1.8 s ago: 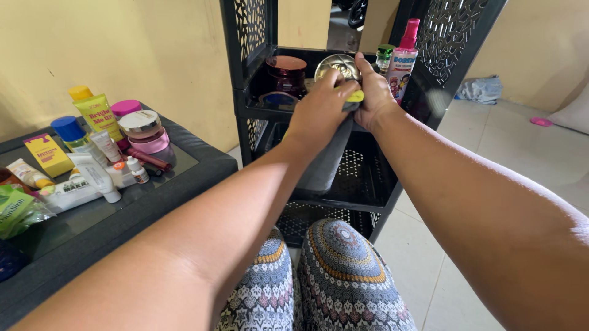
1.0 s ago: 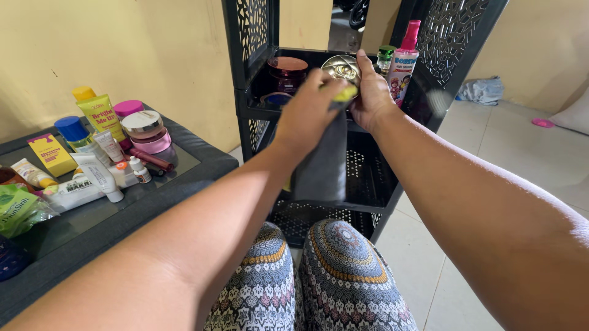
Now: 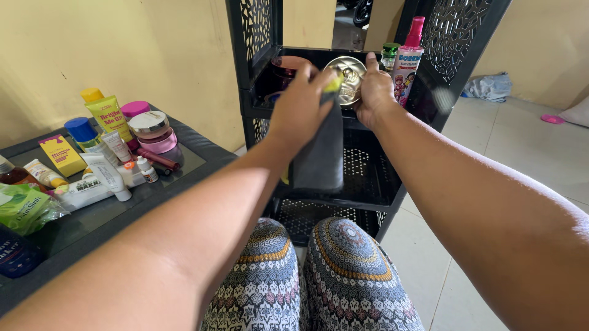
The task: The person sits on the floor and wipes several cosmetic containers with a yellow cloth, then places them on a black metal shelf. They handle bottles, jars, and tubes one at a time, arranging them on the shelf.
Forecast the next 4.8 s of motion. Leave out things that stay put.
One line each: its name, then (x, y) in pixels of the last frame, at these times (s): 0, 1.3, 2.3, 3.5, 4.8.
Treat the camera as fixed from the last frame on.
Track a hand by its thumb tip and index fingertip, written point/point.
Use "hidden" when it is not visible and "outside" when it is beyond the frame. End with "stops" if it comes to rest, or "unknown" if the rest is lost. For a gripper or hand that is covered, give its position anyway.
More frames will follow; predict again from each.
yellow and gray cloth: (320, 147) (301, 148) (320, 137) (295, 159) (312, 137)
gold-lidded cosmetic jar: (345, 80) (343, 79) (344, 86) (343, 77) (343, 63)
left hand: (332, 101)/(336, 72) (312, 104)/(318, 76) (334, 73)/(336, 55) (307, 113)/(314, 94) (333, 66)/(322, 70)
right hand: (372, 54)/(354, 65) (368, 54)/(354, 65) (361, 53)/(348, 67) (363, 48)/(348, 59) (352, 63)/(357, 62)

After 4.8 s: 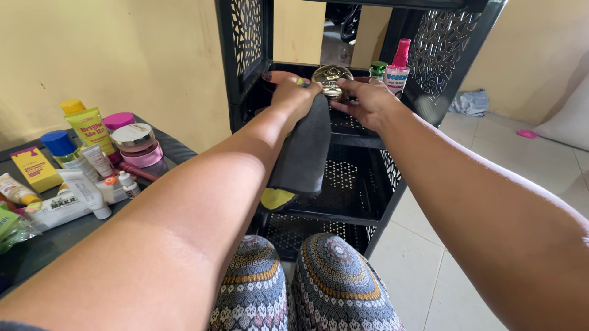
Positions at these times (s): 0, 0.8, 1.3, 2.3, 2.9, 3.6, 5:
yellow and gray cloth: (302, 152) (308, 155) (308, 155) (289, 202) (289, 270) stops
gold-lidded cosmetic jar: (331, 81) (320, 93) (319, 95) (309, 100) stops
white-lidded peach cream jar: (133, 138) (133, 138) (133, 138) (133, 138) (133, 138) (133, 138) (155, 114)
left hand: (322, 84)/(311, 87) (316, 98)/(306, 101) (318, 102)/(311, 104) (307, 155)/(301, 165) (175, 149)/(188, 161) (96, 106)/(117, 114) (130, 96)/(151, 114)
right hand: (341, 81)/(346, 80) (331, 99)/(330, 93) (331, 98)/(324, 100) (308, 85)/(301, 89) (232, 93)/(225, 100) (164, 112)/(162, 117) (165, 104)/(160, 99)

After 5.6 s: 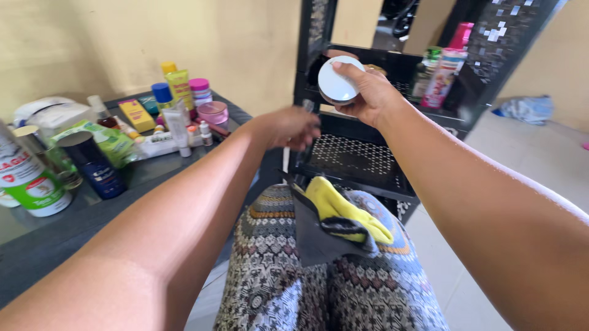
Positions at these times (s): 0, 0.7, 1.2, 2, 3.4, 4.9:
yellow and gray cloth: (337, 221) (336, 209) (350, 101) (381, 94) (346, 147) (353, 118)
white-lidded peach cream jar: (341, 80) (382, 94) (389, 72) (402, 61) (395, 65) (394, 66)
left hand: (320, 115)/(323, 123) (333, 180)/(329, 171) (342, 38)/(333, 22) (382, 82)/(394, 54) (379, 101)/(406, 81) (357, 90)/(375, 59)
right hand: (338, 67)/(335, 61) (379, 80)/(379, 81) (384, 55)/(384, 58) (404, 38)/(380, 50) (416, 43)/(382, 54) (409, 48)/(392, 48)

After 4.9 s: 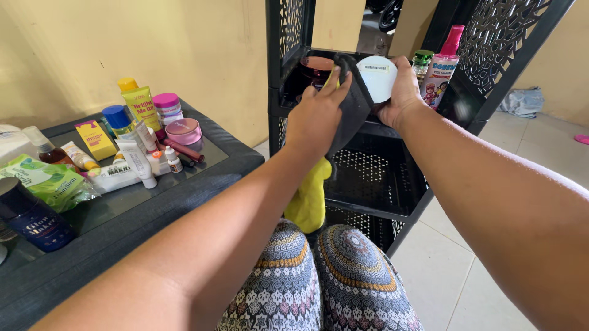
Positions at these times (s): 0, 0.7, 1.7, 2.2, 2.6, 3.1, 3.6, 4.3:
yellow and gray cloth: (333, 143) (352, 123) (342, 132) (336, 139) (347, 136) (339, 132) (342, 130) (342, 138)
white-lidded peach cream jar: (375, 80) hidden (350, 68) (342, 74) (342, 78) (341, 74) (338, 73) (335, 76)
left hand: (334, 113)/(351, 77) (367, 65)/(354, 34) (344, 58)/(347, 80) (326, 62)/(349, 69) (327, 63)/(352, 72) (326, 64)/(338, 78) (325, 61)/(339, 72) (324, 68)/(342, 82)
right hand: (390, 60)/(372, 61) (387, 55)/(361, 62) (375, 81)/(382, 50) (358, 97)/(359, 82) (361, 67)/(369, 56) (360, 60)/(363, 42) (352, 66)/(351, 53) (344, 76)/(342, 61)

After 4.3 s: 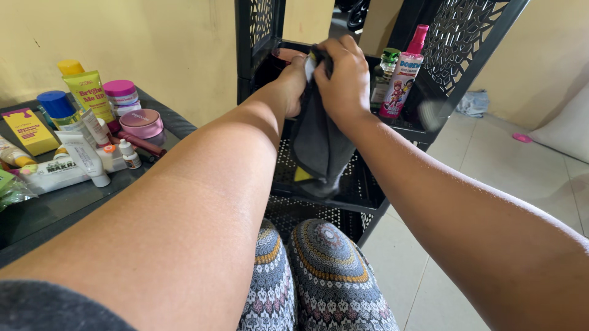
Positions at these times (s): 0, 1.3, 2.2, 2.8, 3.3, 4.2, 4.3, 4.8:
yellow and gray cloth: (320, 131) (314, 143) (313, 137) (329, 127) (321, 126) (327, 135) (327, 144) (325, 150)
white-lidded peach cream jar: (311, 67) (316, 63) (313, 67) (321, 52) (324, 54) (329, 59) (335, 60) (315, 62)
left hand: (300, 58)/(319, 74) (295, 50)/(317, 56) (302, 38)/(320, 64) (293, 51)/(335, 63) (305, 31)/(339, 51) (306, 33)/(336, 46) (312, 34)/(337, 50) (289, 38)/(317, 50)
right hand: (322, 66)/(321, 50) (322, 86)/(316, 74) (331, 83)/(333, 66) (347, 56)/(361, 44) (326, 79)/(323, 50) (366, 43)/(373, 40) (370, 50)/(367, 50) (338, 58)/(336, 45)

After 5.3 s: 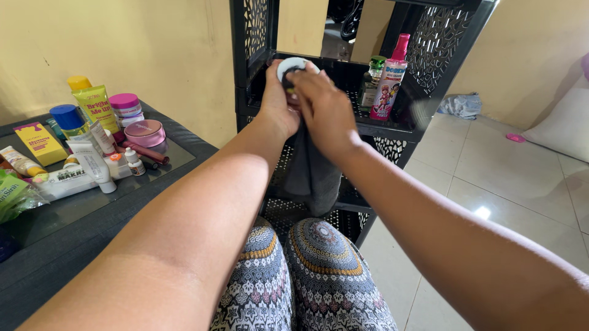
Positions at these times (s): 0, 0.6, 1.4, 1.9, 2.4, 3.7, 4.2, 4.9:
yellow and gray cloth: (311, 165) (310, 164) (314, 154) (317, 153) (310, 155) (326, 146) (315, 140) (320, 144)
white-lidded peach cream jar: (294, 74) (299, 80) (314, 74) (311, 76) (309, 79) (324, 72) (314, 57) (315, 67)
left hand: (276, 57)/(299, 69) (277, 65)/(299, 65) (294, 61)/(315, 54) (279, 62)/(310, 60) (284, 69)/(307, 71) (305, 62)/(323, 78) (294, 49)/(298, 60) (302, 60)/(310, 63)
right hand: (299, 91)/(292, 78) (310, 96)/(298, 79) (341, 66)/(330, 59) (346, 69)/(336, 67) (324, 76)/(326, 76) (358, 58)/(348, 48) (348, 59)/(342, 41) (349, 57)/(341, 42)

